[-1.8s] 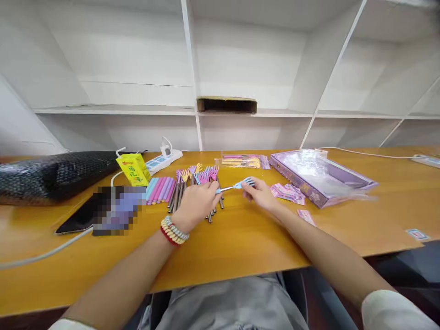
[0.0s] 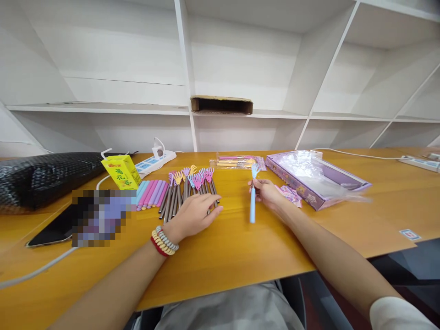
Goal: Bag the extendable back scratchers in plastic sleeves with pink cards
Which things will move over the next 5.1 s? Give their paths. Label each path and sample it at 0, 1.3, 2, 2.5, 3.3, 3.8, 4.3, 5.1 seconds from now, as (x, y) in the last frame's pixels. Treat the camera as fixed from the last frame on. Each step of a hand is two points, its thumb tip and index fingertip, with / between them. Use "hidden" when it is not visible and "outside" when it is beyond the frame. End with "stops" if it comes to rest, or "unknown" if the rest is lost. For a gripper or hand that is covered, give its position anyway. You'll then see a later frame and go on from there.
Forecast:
blue extendable back scratcher: (253, 192) (249, 205) (247, 205) (246, 205) (245, 206) (245, 205) (241, 207) (234, 211)
left hand: (220, 208)/(221, 200) (221, 217)/(222, 204) (221, 216)/(221, 207) (225, 228)/(223, 206) (223, 227)/(225, 205) (223, 227)/(224, 205) (222, 226)/(224, 206) (219, 230)/(237, 222)
right hand: (252, 178)/(250, 185) (246, 203)/(246, 202) (243, 203)/(245, 201) (242, 201)/(244, 200) (241, 205)/(242, 202) (241, 204)/(245, 202) (236, 206)/(236, 204) (236, 210)/(232, 208)

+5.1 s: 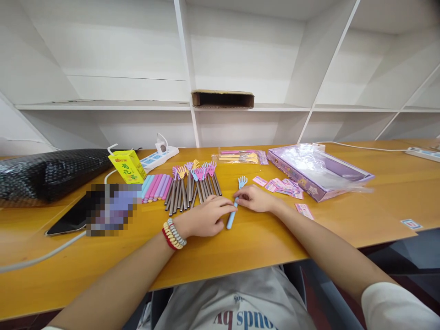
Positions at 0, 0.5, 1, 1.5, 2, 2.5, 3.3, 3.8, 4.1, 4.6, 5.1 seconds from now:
blue extendable back scratcher: (236, 203) (237, 202) (232, 201) (232, 199) (239, 194) (245, 192) (228, 193) (226, 190) (215, 175) (213, 175) (235, 187)
clear plastic sleeve: hidden hidden hidden hidden hidden hidden hidden hidden (314, 134) (233, 188) (232, 192)
left hand: (222, 220)/(239, 213) (223, 226)/(235, 222) (219, 217)/(231, 204) (226, 212)/(229, 211) (235, 212)/(237, 203) (222, 196)/(213, 205) (225, 201)/(219, 205) (223, 198)/(219, 201) (214, 185)/(211, 187) (213, 184)/(210, 183) (231, 200)/(236, 189)
right hand: (238, 201)/(234, 200) (247, 193)/(240, 191) (243, 195)/(241, 188) (243, 184)/(242, 179) (241, 185)/(240, 189) (241, 183)/(246, 187) (297, 162)/(300, 160) (308, 162)/(315, 159) (296, 138)/(301, 134) (224, 191)/(231, 188) (234, 189)/(236, 198)

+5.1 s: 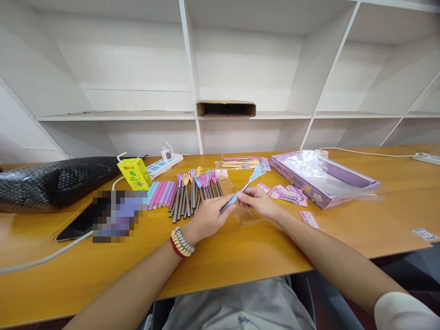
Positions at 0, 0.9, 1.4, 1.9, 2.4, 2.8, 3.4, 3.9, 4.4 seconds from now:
blue extendable back scratcher: (239, 194) (251, 190) (251, 187) (240, 190) (239, 191) (237, 190) (231, 199) (214, 189) (206, 190)
clear plastic sleeve: (235, 199) (238, 196) (232, 195) (196, 177) (197, 176) (209, 181) (206, 188) (196, 183) (184, 177)
left hand: (234, 207)/(239, 196) (240, 221)/(248, 220) (240, 206)/(242, 205) (207, 179)/(207, 182) (203, 177)/(203, 179) (221, 187)/(221, 187) (218, 185)/(218, 186) (202, 175)/(206, 177) (212, 181)/(216, 183)
right hand: (237, 196)/(239, 206) (241, 202)/(250, 197) (240, 206)/(251, 199) (242, 192)/(247, 196) (241, 197)/(241, 199) (239, 197)/(240, 197) (234, 208)/(235, 194) (238, 206)/(239, 200) (240, 217)/(232, 197)

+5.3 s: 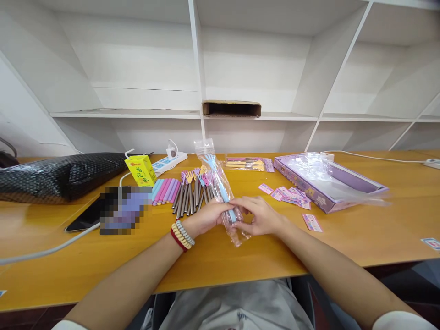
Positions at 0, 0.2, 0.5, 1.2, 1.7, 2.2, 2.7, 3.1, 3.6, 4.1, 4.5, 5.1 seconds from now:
blue extendable back scratcher: (220, 187) (221, 188) (212, 185) (216, 185) (217, 186) (217, 186) (217, 187) (224, 191) (240, 180) stops
clear plastic sleeve: (219, 190) (219, 187) (212, 187) (212, 181) (214, 183) (213, 181) (211, 179) (220, 184) (240, 174) stops
left hand: (238, 207)/(240, 209) (238, 205)/(242, 209) (229, 192)/(229, 197) (234, 201)/(231, 200) (232, 202)/(229, 193) (234, 205)/(230, 195) (237, 216)/(234, 201) (236, 227)/(239, 199) (239, 214)/(240, 208) (242, 211)/(234, 210) stops
right hand: (235, 225)/(229, 202) (233, 226)/(229, 200) (236, 235)/(231, 198) (234, 213)/(238, 217) (236, 228)/(230, 219) (235, 217)/(235, 216) (235, 214)/(239, 210) (234, 221)/(239, 228) (238, 208)/(248, 217) (237, 211)/(248, 220) (238, 213)/(241, 222) (238, 212)/(242, 222)

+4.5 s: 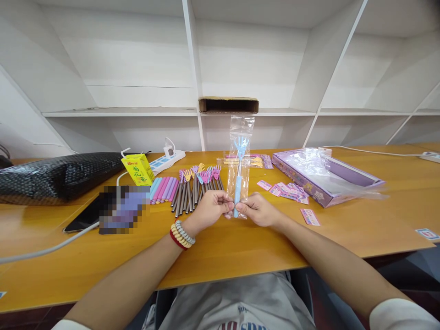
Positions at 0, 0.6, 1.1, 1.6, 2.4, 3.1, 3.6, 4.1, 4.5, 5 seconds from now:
blue extendable back scratcher: (239, 176) (238, 177) (236, 183) (239, 182) (236, 184) (234, 181) (233, 185) (238, 191) (242, 194) (242, 192)
clear plastic sleeve: (239, 169) (238, 170) (236, 179) (240, 177) (238, 178) (238, 176) (236, 181) (240, 188) (243, 191) (244, 189)
pink card: (264, 185) (264, 185) (264, 185) (264, 185) (262, 183) (260, 187) (257, 185) (266, 170) (268, 166) (272, 165)
left hand: (240, 208)/(233, 207) (241, 206)/(231, 206) (239, 206)/(234, 206) (239, 203)/(232, 203) (234, 202)/(235, 195) (228, 200)/(230, 197) (228, 204)/(227, 203) (233, 209)/(233, 209) (233, 214)/(236, 213) (231, 210)/(231, 211)
right hand: (237, 209)/(241, 219) (237, 209)/(241, 219) (236, 206)/(247, 214) (236, 206)/(245, 217) (260, 183)/(267, 183) (259, 189)/(262, 186) (256, 186)/(257, 183) (264, 174)/(263, 175) (267, 173)/(267, 172) (273, 167)/(276, 169)

